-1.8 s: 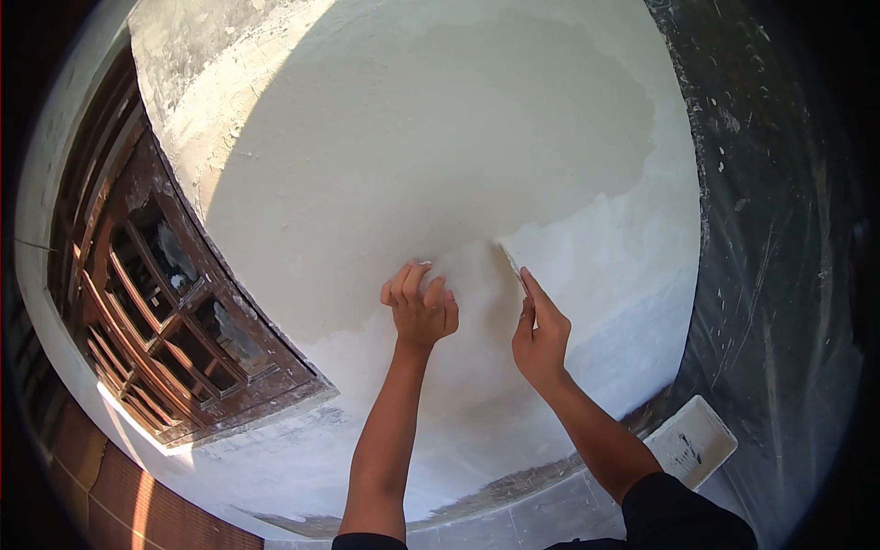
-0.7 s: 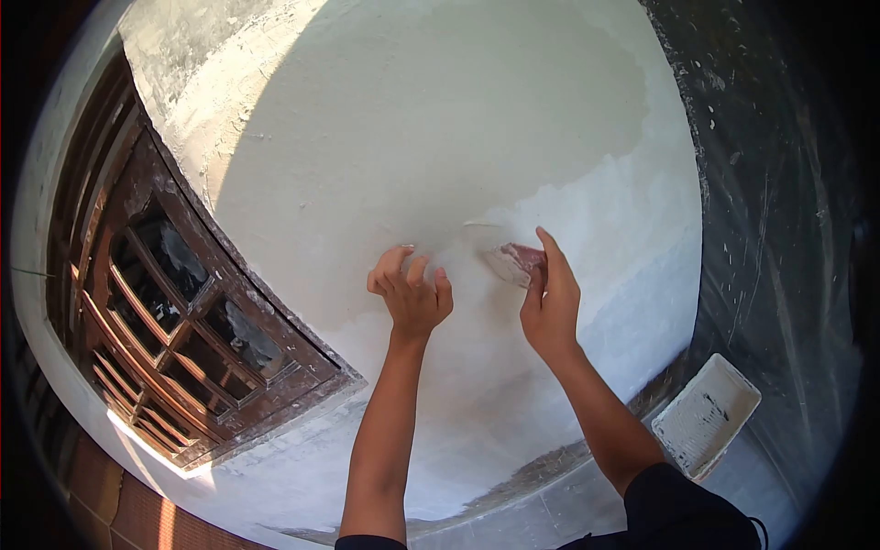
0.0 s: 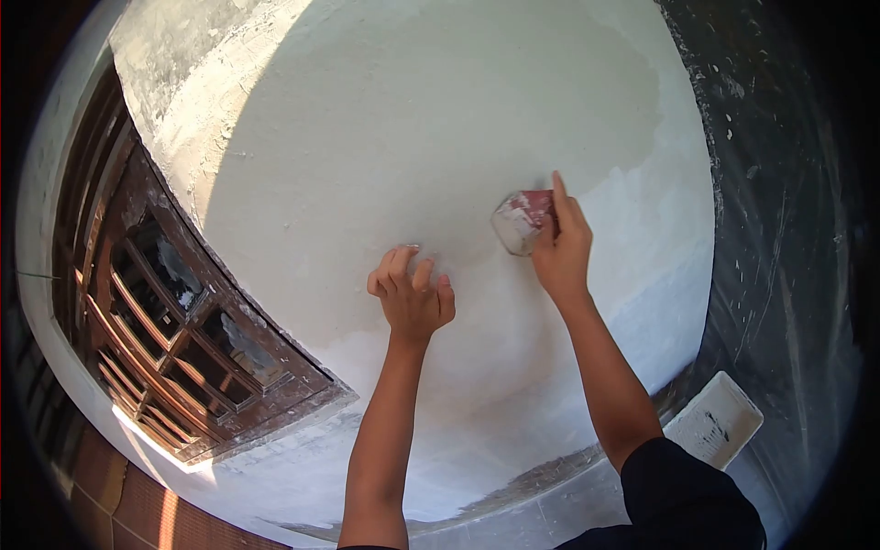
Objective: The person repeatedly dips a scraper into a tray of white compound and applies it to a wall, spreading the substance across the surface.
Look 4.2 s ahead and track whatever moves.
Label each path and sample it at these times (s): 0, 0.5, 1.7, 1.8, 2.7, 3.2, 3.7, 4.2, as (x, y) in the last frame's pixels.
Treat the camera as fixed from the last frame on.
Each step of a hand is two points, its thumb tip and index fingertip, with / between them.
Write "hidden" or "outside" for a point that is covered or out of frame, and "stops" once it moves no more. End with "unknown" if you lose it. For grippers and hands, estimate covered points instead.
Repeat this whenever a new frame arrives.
red plastic scraper: (524, 221) (475, 248) (497, 213) (470, 240) (494, 244) (562, 211) (485, 244) (486, 202)
right hand: (550, 217)/(555, 169) (504, 245)/(489, 198) (527, 206)/(501, 165) (501, 230)/(460, 205) (530, 239)/(526, 196) (580, 218)/(598, 180) (516, 241)/(510, 197) (506, 202)/(469, 182)

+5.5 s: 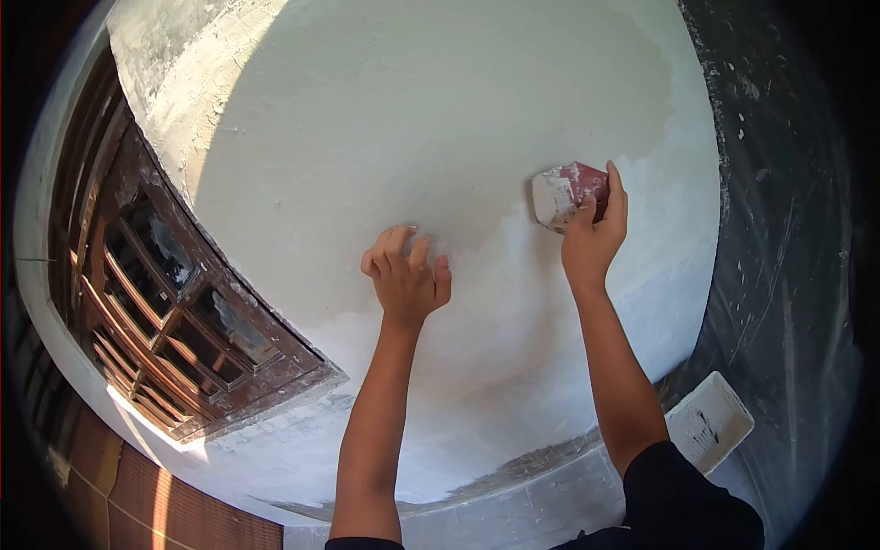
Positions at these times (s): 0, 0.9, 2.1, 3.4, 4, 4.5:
red plastic scraper: (568, 195) (569, 253) (721, 408) (655, 462) (652, 465) (650, 467)
left hand: (441, 255)/(427, 233) (463, 272)/(456, 254) (675, 426)/(682, 415) (641, 434)/(646, 449) (643, 442)/(644, 452) (641, 446)/(642, 452)
right hand: (588, 199)/(608, 163) (594, 249)/(599, 213) (729, 410)/(732, 402) (640, 467)/(649, 458) stops

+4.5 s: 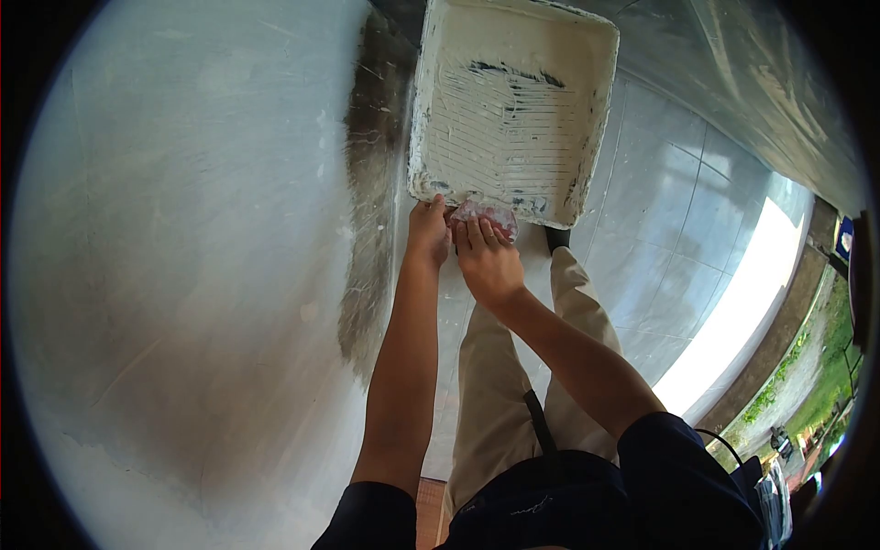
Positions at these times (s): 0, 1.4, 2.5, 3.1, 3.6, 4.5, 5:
red plastic scraper: (484, 223) (490, 242) (492, 220) (491, 236) (535, 58) (454, 33) (457, 38)
left hand: (435, 193)/(447, 197) (438, 193)/(449, 191) (437, 192)/(447, 196) (439, 192)/(452, 194) (463, 186)/(447, 192) (448, 186)/(435, 198) (460, 182)/(445, 188)
right hand: (467, 247)/(466, 223) (499, 258)/(494, 254) (471, 250)/(468, 244) (500, 253)/(500, 243) (551, 47)/(531, 25) (461, 17)/(438, 4) (465, 21)/(442, 11)

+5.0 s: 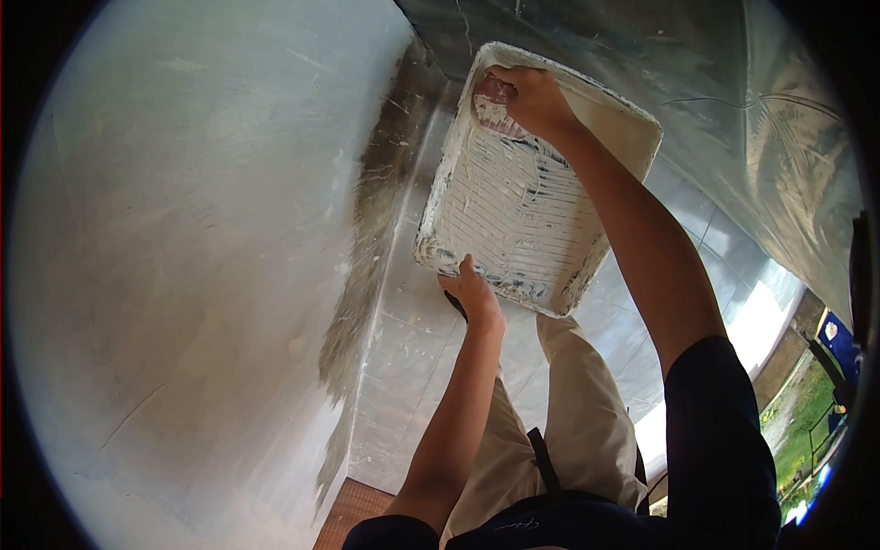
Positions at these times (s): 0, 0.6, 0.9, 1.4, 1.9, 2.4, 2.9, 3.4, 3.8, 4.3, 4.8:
red plastic scraper: (498, 104) (511, 166) (531, 211) (440, 249) hidden hidden hidden hidden hidden hidden hidden
left hand: (467, 255)/(449, 253) (480, 258)/(442, 271) (482, 276)/(436, 290) (389, 313)/(347, 304) unknown
right hand: (511, 88)/(489, 69) (523, 156)/(499, 134) (544, 188)/(536, 173) (479, 225)/(462, 200) unknown

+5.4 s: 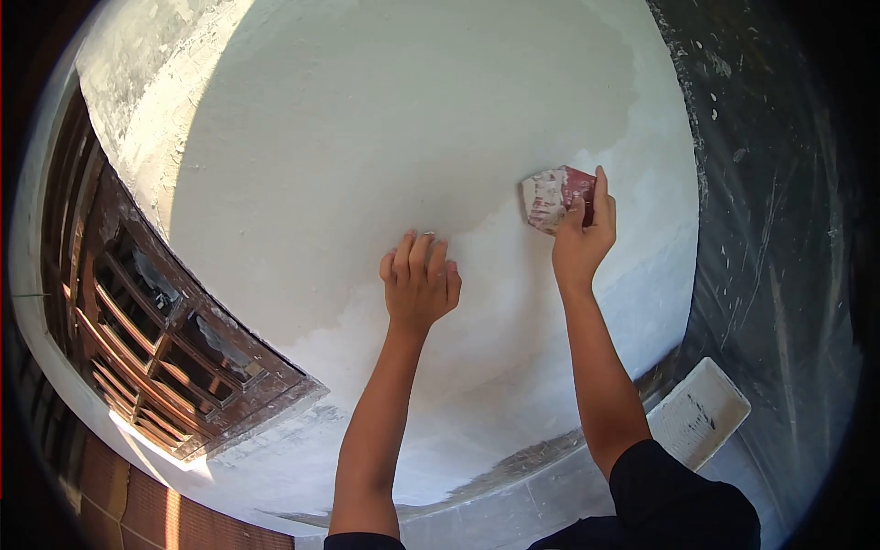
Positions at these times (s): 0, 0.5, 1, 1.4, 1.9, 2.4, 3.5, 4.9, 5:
red plastic scraper: (558, 198) (477, 213) (576, 196) (574, 203) (646, 262) (717, 322) (711, 383) (700, 380) (701, 382)
left hand: (448, 262)/(441, 240) (447, 263)/(441, 240) (447, 262)/(441, 239) (448, 264)/(449, 244) (580, 321)/(586, 304) (680, 361)/(687, 344) (668, 419)/(672, 402) (667, 426)/(672, 407) (665, 426)/(670, 407)
right hand: (577, 206)/(597, 172) (509, 208)/(515, 166) (589, 205)/(614, 177) (594, 206)/(613, 172) (662, 261)/(671, 230) (732, 317)/(734, 305) (719, 379)/(719, 372) (707, 377)/(704, 369) (708, 378)/(705, 370)

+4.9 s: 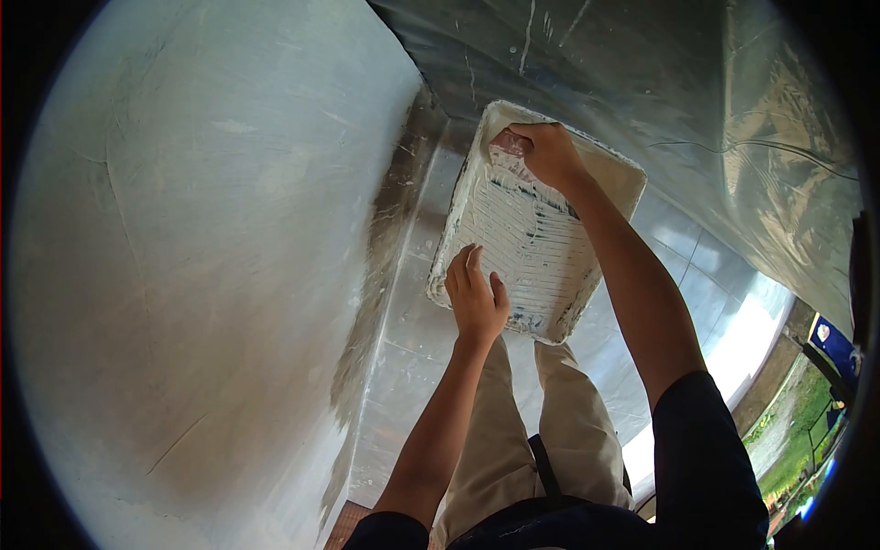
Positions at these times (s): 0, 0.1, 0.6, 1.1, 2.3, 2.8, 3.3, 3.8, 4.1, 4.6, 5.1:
red plastic scraper: (510, 155) (514, 158) (525, 184) (527, 200) hidden hidden hidden hidden hidden hidden hidden
left hand: (491, 277)/(480, 246) (488, 279)/(476, 248) (472, 273)/(441, 245) (471, 269)/(444, 243) unknown
right hand: (525, 143)/(506, 129) (527, 144)/(511, 129) (539, 166)/(525, 151) (540, 185)/(529, 176) unknown

